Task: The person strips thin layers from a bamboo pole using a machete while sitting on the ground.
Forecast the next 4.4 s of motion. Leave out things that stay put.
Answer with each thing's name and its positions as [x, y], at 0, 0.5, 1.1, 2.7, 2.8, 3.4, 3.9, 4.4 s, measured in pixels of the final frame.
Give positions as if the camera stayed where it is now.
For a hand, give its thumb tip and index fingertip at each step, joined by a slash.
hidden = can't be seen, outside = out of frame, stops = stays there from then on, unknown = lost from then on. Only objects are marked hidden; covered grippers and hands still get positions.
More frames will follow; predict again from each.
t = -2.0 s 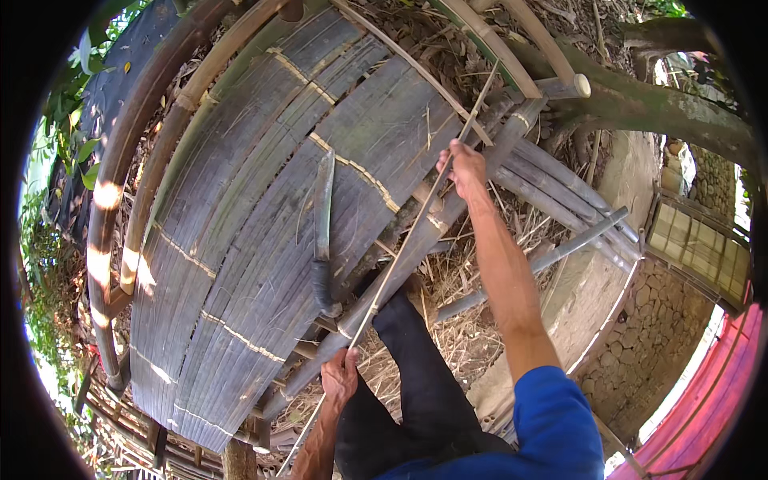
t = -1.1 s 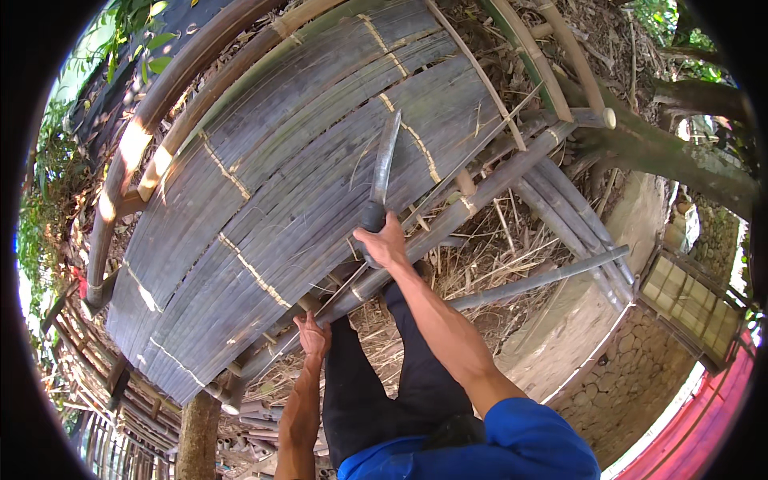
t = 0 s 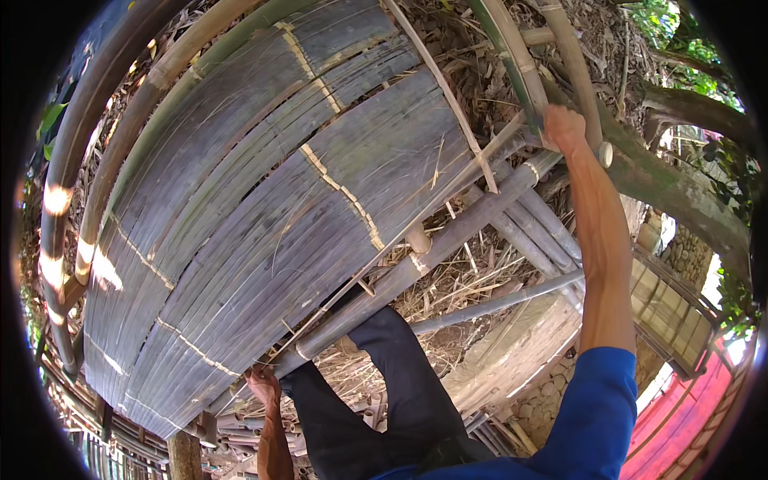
machete with dark handle: [532, 110] hidden hidden [365, 325] [344, 334] [278, 362] [286, 378] [270, 365]
long thin bamboo strip: [377, 258] [389, 268] [388, 273] [275, 364] [272, 368] [238, 407] [248, 413] [241, 412]
left hand: [267, 369]/[263, 366] [266, 369]/[263, 363] [267, 367]/[267, 365] [245, 399]/[223, 391] [245, 400]/[223, 391] [227, 396]/[214, 396] [228, 393]/[214, 389] [224, 390]/[209, 385]
right hand: [543, 119]/[548, 116] [556, 135]/[556, 135] [558, 140]/[556, 138] [398, 380]/[389, 361] [383, 384]/[370, 366] [306, 376]/[288, 370] [321, 397]/[296, 386] [309, 394]/[288, 381]

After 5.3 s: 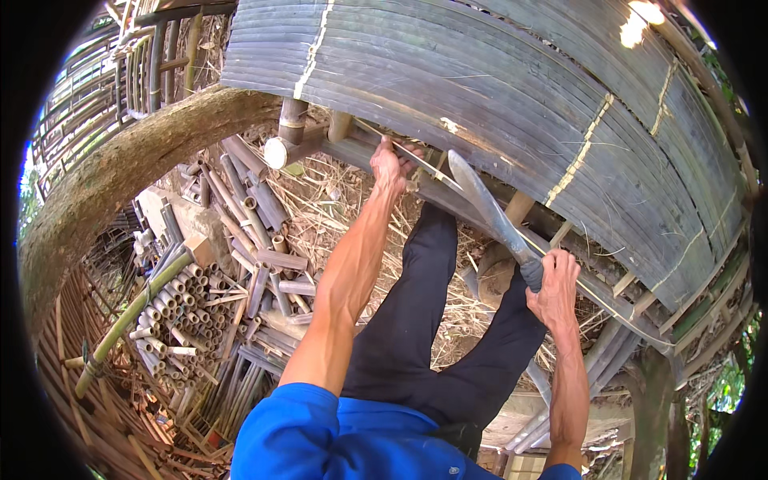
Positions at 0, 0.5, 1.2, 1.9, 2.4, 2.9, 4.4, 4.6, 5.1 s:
machete with dark handle: [494, 217] [468, 232] [410, 158] [407, 154] [414, 153] [412, 166] [477, 279] [550, 286] [647, 305]
long thin bamboo strip: [510, 228] [514, 211] [540, 233] [531, 242] [528, 233] [526, 220] [526, 220] [526, 220] [559, 261]
left hand: [382, 136]/[398, 141] [485, 238]/[491, 223] [503, 208]/[505, 202] [504, 219]/[506, 211] [506, 225]/[501, 217] [473, 248]/[471, 238] [417, 232]/[415, 226] [489, 239]/[490, 225] [560, 265]/[558, 252]
right hand: [535, 288]/[545, 261] [496, 279]/[501, 240] [426, 180]/[430, 181] [419, 182]/[424, 173] [430, 178]/[440, 161] [414, 199]/[430, 161] [493, 356]/[508, 328] [547, 337]/[564, 332] [616, 295]/[616, 308]

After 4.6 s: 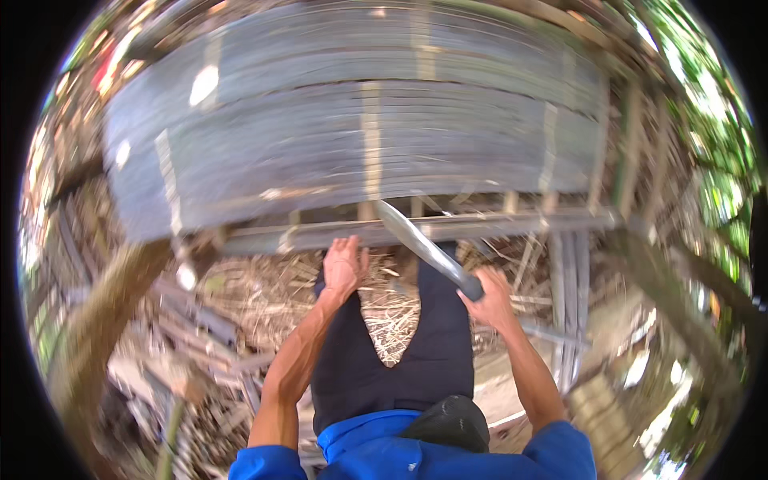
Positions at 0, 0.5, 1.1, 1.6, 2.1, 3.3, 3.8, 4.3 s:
machete with dark handle: [430, 252] [554, 200] [544, 191] [514, 271] [462, 344] [482, 379] [440, 363] [421, 366]
long thin bamboo strip: [420, 222] [461, 222] [443, 227] [422, 221] [379, 213] [498, 276] [473, 307] [469, 307]
left hand: [363, 251]/[357, 240] [442, 229]/[433, 220] [431, 229]/[420, 224] [398, 242]/[394, 206] [326, 216]/[322, 214] [476, 342]/[487, 348] [529, 337]/[544, 340] [568, 370]/[540, 350]
right hand: [458, 291]/[470, 277] [514, 215]/[526, 224] [508, 209]/[516, 216] [479, 286]/[485, 291] [439, 351]/[448, 354] [489, 378]/[483, 368] [454, 359]/[450, 353] [404, 350]/[404, 350]

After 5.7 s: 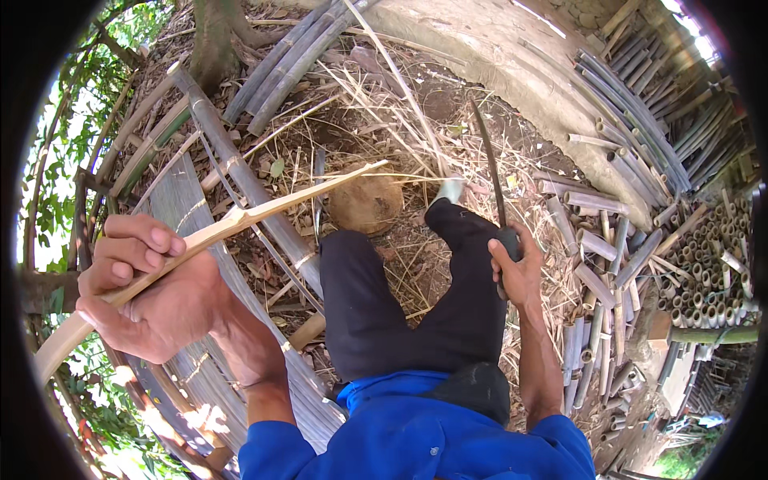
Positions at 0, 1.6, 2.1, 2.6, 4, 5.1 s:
machete with dark handle: [498, 192] [426, 212] [423, 224] [428, 259] [382, 216] [372, 239]
long thin bamboo strip: [240, 220] [417, 191] [335, 199] hidden [331, 222] [333, 252]
left hand: [88, 309]/[129, 276] [382, 413]/[371, 354] [163, 405]/[214, 282] unknown
right hand: [492, 243]/[503, 225] [425, 233]/[435, 211] [420, 232]/[431, 221] [423, 266]/[432, 254] [400, 250]/[407, 238] [383, 272]/[387, 259]

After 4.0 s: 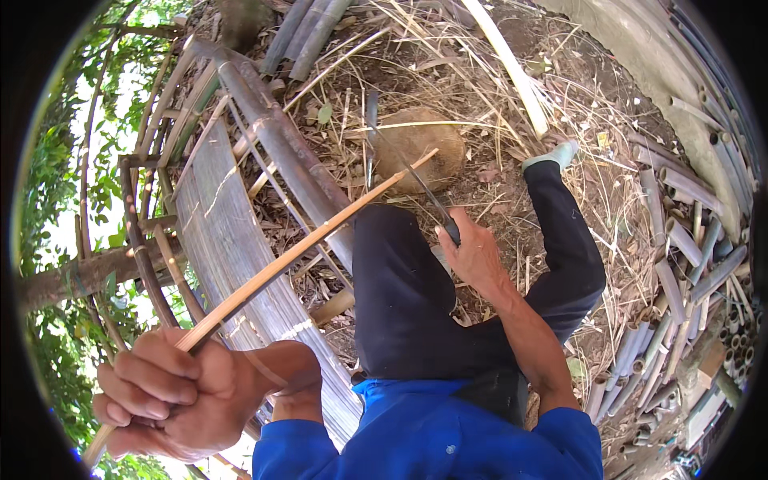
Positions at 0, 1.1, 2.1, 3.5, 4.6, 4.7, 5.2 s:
machete with dark handle: [422, 186] [387, 234] [420, 177] [283, 272] [400, 210] [410, 209] [461, 207]
long thin bamboo strip: [276, 266] [285, 300] [305, 257] [291, 300] [304, 258] [300, 256] [288, 251]
left hand: [116, 452]/[128, 420] [163, 472]/[182, 439] [125, 426]/[145, 410] outside/[199, 454] [150, 454]/[163, 428] [143, 444]/[156, 421] [127, 433]/[124, 402]
right hand: [441, 231]/[453, 216] [398, 277]/[403, 263] [444, 218]/[447, 209] [382, 300]/[387, 287] [418, 229]/[424, 222] [419, 225]/[424, 217] [475, 217]/[481, 210]

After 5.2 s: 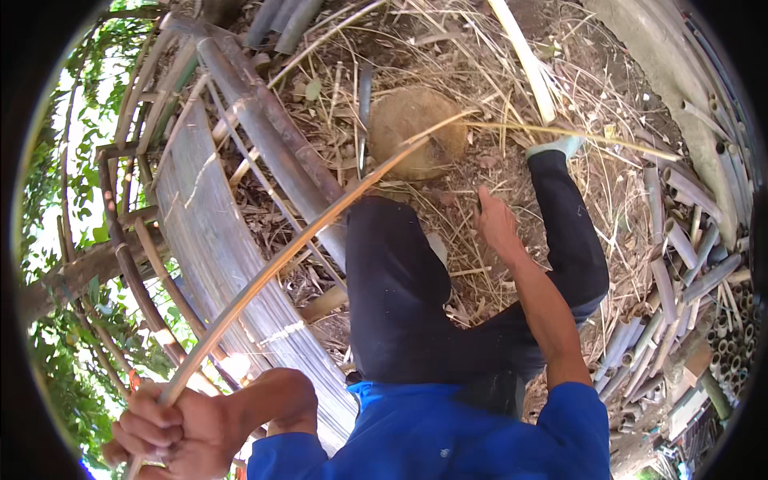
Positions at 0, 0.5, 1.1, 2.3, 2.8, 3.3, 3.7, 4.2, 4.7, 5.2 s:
machete with dark handle: [462, 194] [228, 372] [272, 284] [465, 205] [478, 200] [334, 289] [245, 316] [267, 315] [344, 211] [458, 167]
long thin bamboo strip: [274, 266] [275, 342] [275, 301] [259, 273] [269, 262] [263, 359] [268, 364] [287, 334] [296, 293] [252, 248]
left hand: outside/[130, 466] outside outside/[153, 474] [124, 466]/[121, 440] [126, 477]/[115, 450] outside outside outside outside [111, 464]/[116, 437]
right hand: [477, 206]/[484, 199] [358, 365]/[354, 351] [386, 287]/[397, 282] [472, 215]/[477, 199] [472, 210]/[477, 200] [388, 330]/[395, 319] [371, 337]/[369, 326] [381, 327]/[385, 312] [411, 239]/[420, 230] [471, 201]/[480, 196]

